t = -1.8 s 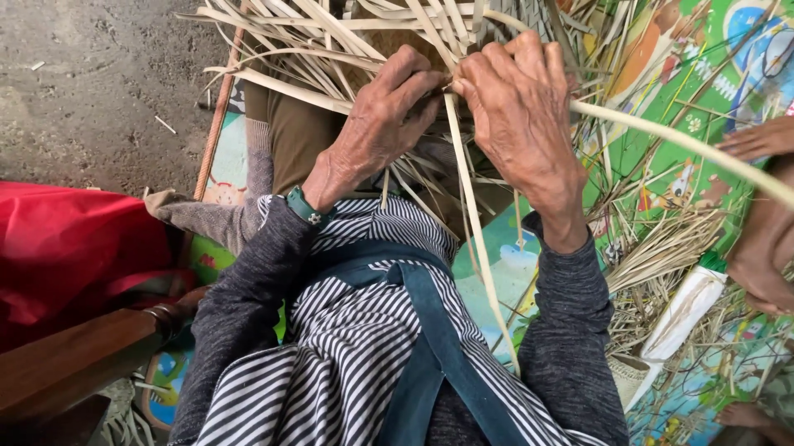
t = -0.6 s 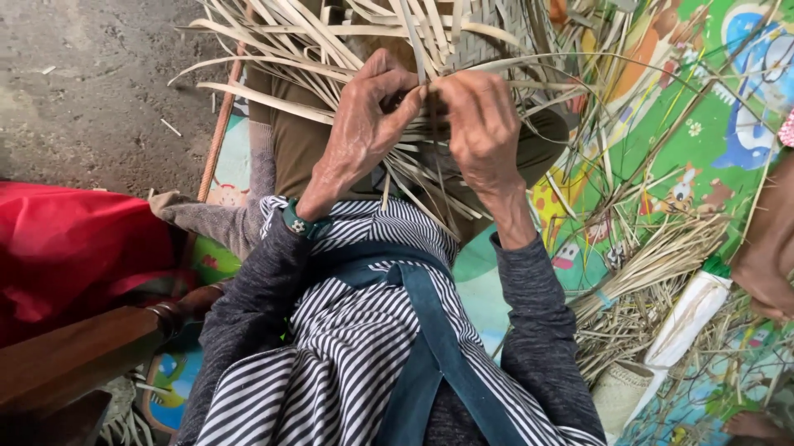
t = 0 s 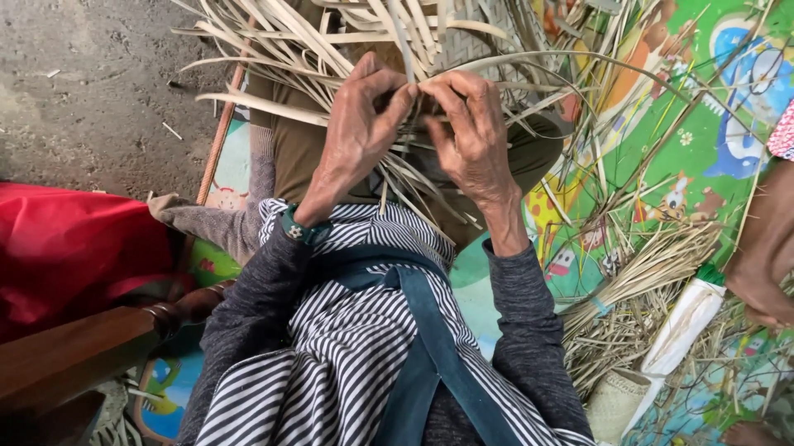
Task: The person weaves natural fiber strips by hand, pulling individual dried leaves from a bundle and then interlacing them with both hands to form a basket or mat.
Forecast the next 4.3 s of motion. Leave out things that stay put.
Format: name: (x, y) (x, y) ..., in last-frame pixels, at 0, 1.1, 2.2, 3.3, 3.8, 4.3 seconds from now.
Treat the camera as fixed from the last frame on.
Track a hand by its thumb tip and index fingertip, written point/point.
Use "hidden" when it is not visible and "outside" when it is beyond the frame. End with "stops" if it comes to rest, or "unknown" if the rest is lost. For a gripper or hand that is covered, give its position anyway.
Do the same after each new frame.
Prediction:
left hand: (414, 91)/(409, 102) (416, 97)/(411, 103) (415, 125)/(412, 124) (422, 99)/(420, 105) (412, 99)/(409, 86) (412, 94)/(411, 49)
right hand: (426, 117)/(423, 85) (438, 81)/(428, 55) (417, 94)/(414, 78) (422, 147)/(412, 130) (416, 111)/(415, 68) (386, 138)/(394, 135)

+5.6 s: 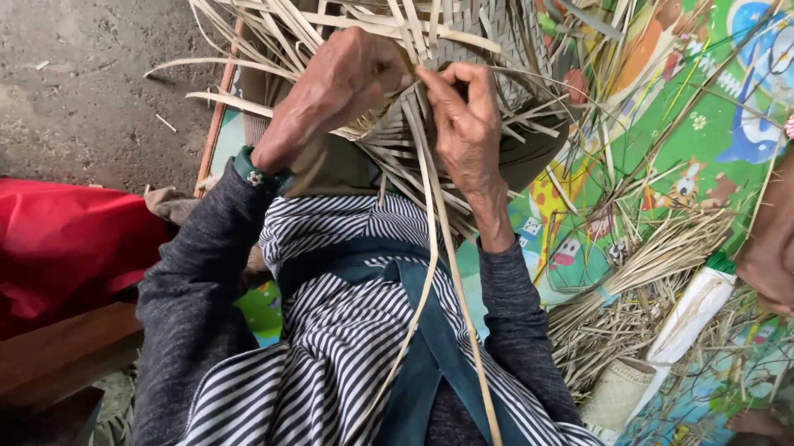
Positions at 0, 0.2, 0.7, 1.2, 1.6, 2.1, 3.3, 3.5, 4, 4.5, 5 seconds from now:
left hand: (398, 80)/(398, 84) (401, 85)/(399, 85) (392, 109)/(389, 102) (403, 106)/(388, 100) (406, 98)/(397, 101) (404, 89)/(402, 84) (392, 88)/(390, 98) (392, 115)/(380, 117) (402, 109)/(400, 105) (399, 109)/(392, 112) (396, 106)/(398, 102)
right hand: (434, 90)/(421, 64) (454, 68)/(461, 55) (450, 88)/(469, 81) (454, 72)/(467, 74) (454, 73)/(466, 75) (453, 67)/(470, 74) (399, 100)/(396, 94) (403, 83)/(400, 83) (439, 56)/(413, 46) (406, 50)/(384, 50) (419, 78)/(422, 80)

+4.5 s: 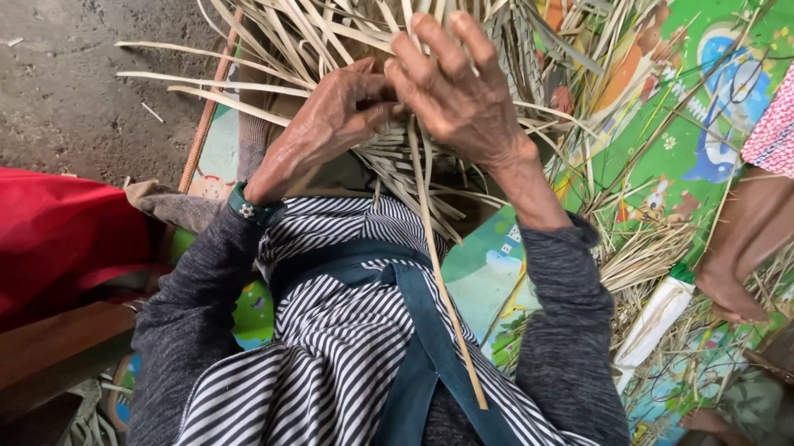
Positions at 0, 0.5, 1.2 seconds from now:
left hand: (398, 116)/(390, 118) (395, 113)/(396, 109) (405, 117)/(404, 101)
right hand: (406, 59)/(385, 58) (420, 87)/(422, 89) (435, 89)/(444, 94)

